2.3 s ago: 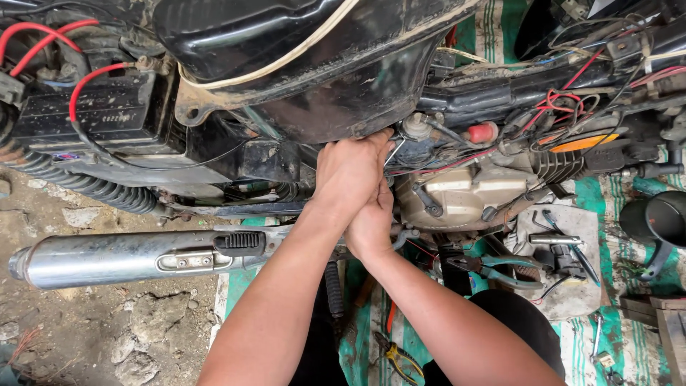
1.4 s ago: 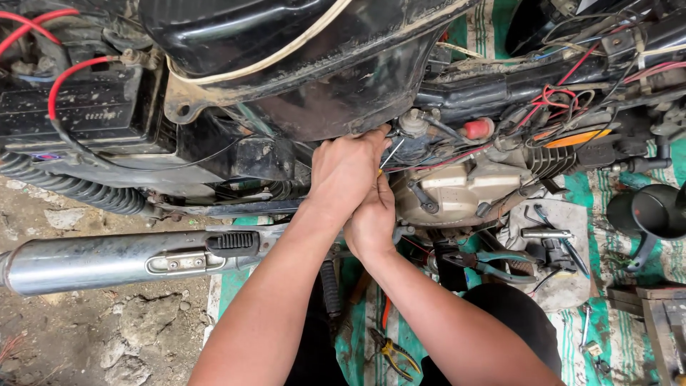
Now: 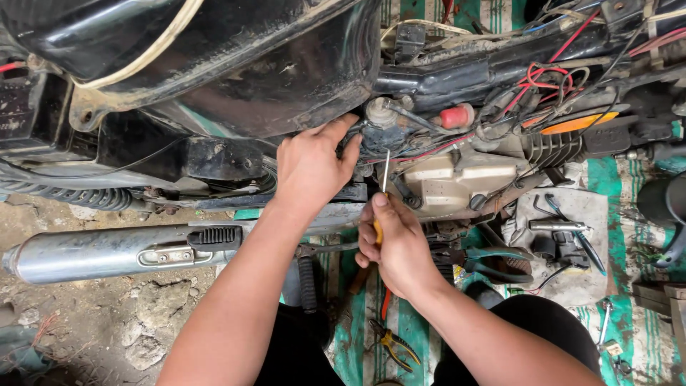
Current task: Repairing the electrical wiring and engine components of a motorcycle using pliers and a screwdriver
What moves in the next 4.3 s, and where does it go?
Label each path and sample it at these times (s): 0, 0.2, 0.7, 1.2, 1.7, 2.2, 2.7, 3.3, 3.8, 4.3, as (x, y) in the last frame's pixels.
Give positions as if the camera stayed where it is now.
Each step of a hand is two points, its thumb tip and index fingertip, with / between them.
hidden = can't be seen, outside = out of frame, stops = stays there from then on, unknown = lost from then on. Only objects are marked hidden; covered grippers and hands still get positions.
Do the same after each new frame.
yellow-handled screwdriver with bent tip: (383, 196) (365, 182) (350, 171) (356, 139) (357, 158) (357, 162) (353, 169) (354, 170) (357, 169) (361, 169)
left hand: (356, 137)/(356, 117) (355, 136)/(359, 117) (359, 146)/(362, 120) (355, 138)/(360, 114) (362, 148)/(361, 117) (358, 148)/(362, 119) (355, 156)/(360, 119) (352, 159)/(357, 120) (354, 155)/(358, 116) (357, 133)/(359, 122)
right hand: (383, 192)/(365, 214) (371, 178)/(349, 196) (357, 163)/(338, 175) (352, 163)/(327, 169) (354, 165)/(329, 162) (359, 161)/(335, 172) (360, 163)/(335, 182) (360, 165)/(338, 184) (361, 163)/(341, 186) (364, 160)/(348, 193)

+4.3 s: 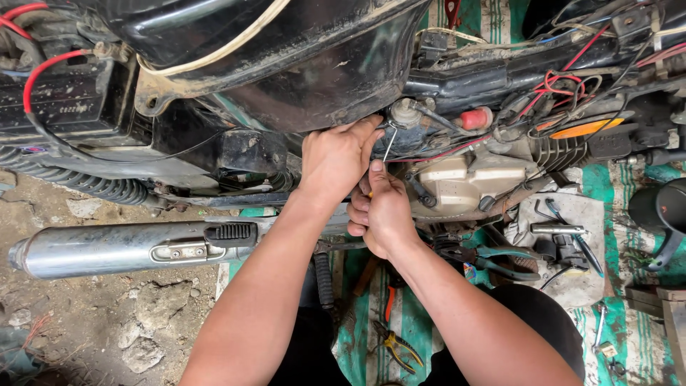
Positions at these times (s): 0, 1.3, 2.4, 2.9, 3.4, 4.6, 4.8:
yellow-handled screwdriver with bent tip: (382, 165) (396, 182) (437, 225) (430, 222) (421, 220) stops
left hand: (379, 131)/(380, 121) (382, 130)/(386, 118) (377, 131)/(378, 116) (373, 130)/(374, 118) (387, 134)/(377, 114) (384, 126)/(369, 125) (380, 128)/(367, 130)
right hand: (384, 157)/(368, 187) (400, 174)/(383, 200) (425, 230)/(425, 251) (419, 226)/(417, 244) (410, 220)/(406, 244) (407, 228)/(410, 249) (411, 226)/(413, 246)

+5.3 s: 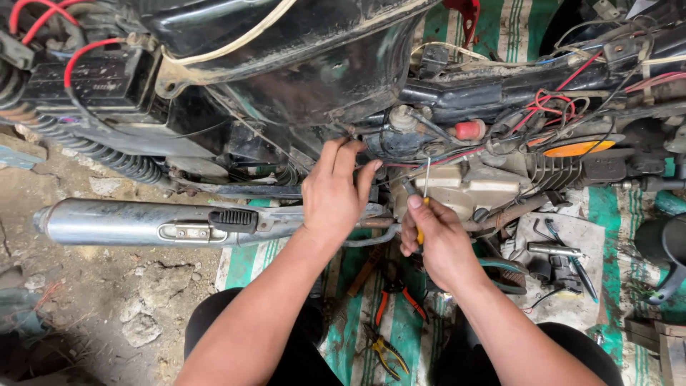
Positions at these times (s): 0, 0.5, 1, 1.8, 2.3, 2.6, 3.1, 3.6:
yellow-handled screwdriver with bent tip: (426, 202) (437, 206) (459, 209) (430, 202) (390, 172) (389, 170) (390, 168) (395, 167)
left hand: (379, 163)/(362, 146) (377, 143)/(366, 118) (383, 132)/(365, 130) (371, 135)/(368, 124) (380, 136)/(377, 123) (382, 136)/(377, 125) (389, 135)/(376, 129) (387, 135)/(375, 131)
right hand: (416, 194)/(408, 221) (428, 203)/(421, 232) (449, 208)/(443, 240) (430, 202)/(421, 212) (390, 172)/(376, 185) (389, 168)/(374, 187) (387, 161)/(378, 189) (391, 160)/(388, 190)

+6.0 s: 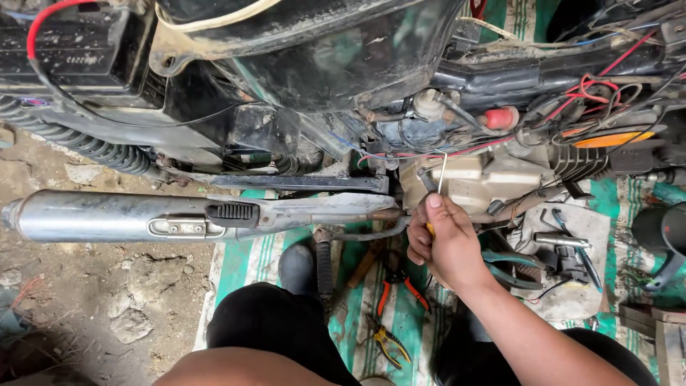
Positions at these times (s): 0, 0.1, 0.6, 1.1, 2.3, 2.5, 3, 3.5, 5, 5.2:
yellow-handled screwdriver with bent tip: (437, 197) (445, 195) (421, 161) (394, 152) (413, 159) (417, 159) (427, 166) (474, 202) outside (632, 339)
left hand: outside/(509, 341) (461, 349)/(465, 276) (404, 137)/(401, 102) (399, 126)/(394, 96) (406, 116)/(400, 102) (406, 114)/(399, 103) (404, 115)/(402, 104) (392, 125)/(397, 99) (433, 270)/(437, 242) (438, 273)/(440, 249)
right hand: (435, 194)/(422, 217) (440, 192)/(427, 216) (423, 154)/(408, 183) (399, 148)/(374, 170) (410, 145)/(397, 182) (412, 144)/(402, 183) (421, 150)/(404, 181) (459, 185)/(439, 215) outside (604, 332)/(599, 318)

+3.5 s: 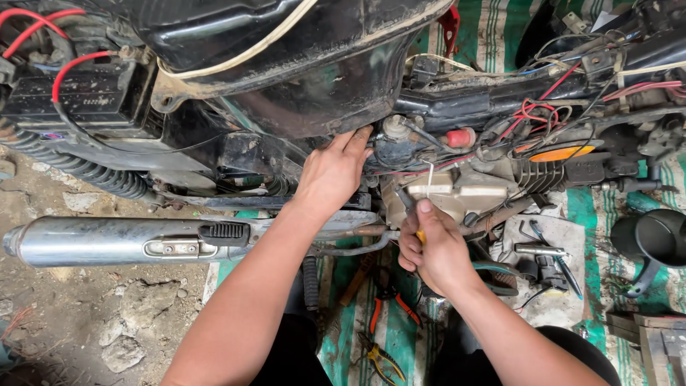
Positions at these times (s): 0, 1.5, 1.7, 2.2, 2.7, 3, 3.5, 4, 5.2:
yellow-handled screwdriver with bent tip: (426, 205) (674, 325) (587, 328) (571, 320) stops
left hand: (367, 149)/(370, 127) (410, 275)/(413, 250) (415, 278)/(417, 257) (435, 281)/(439, 257) (429, 305)/(399, 287) (416, 332)/(401, 309) (393, 311)/(390, 285) (394, 299)/(395, 275) (418, 307)/(410, 282)
right hand: (427, 197)/(413, 226) (661, 340)/(654, 327) (582, 333)/(576, 321) (570, 331)/(567, 318) (631, 374)/(617, 340) (513, 364)/(521, 344) (469, 350)/(479, 334) (471, 338)/(481, 323) (475, 323)/(479, 308)

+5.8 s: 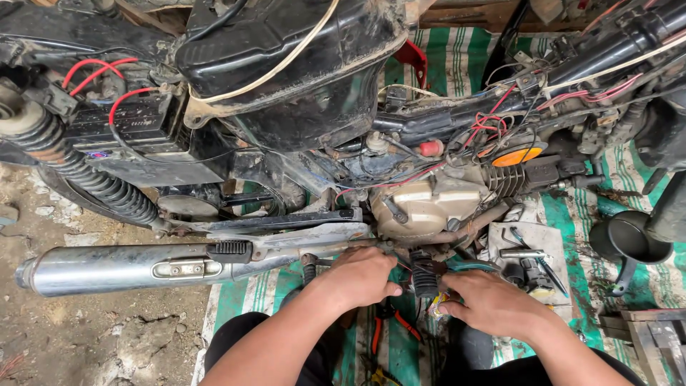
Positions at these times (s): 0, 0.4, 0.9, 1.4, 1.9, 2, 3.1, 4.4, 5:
left hand: (394, 290)/(383, 273) (366, 182)/(356, 162) (354, 159)/(352, 147) (346, 160)/(351, 148) (358, 156)/(347, 150) (360, 158)/(347, 149) (355, 157)/(349, 159) (347, 180)/(342, 169) (347, 178)/(339, 169)
right hand: (444, 309)/(449, 296) (440, 308)/(447, 295) (438, 306)/(438, 287) (435, 305)/(437, 289) (440, 306)/(441, 289) (441, 307)/(442, 291) (444, 314)/(441, 293) (451, 321)/(440, 303) (446, 321)/(434, 300)

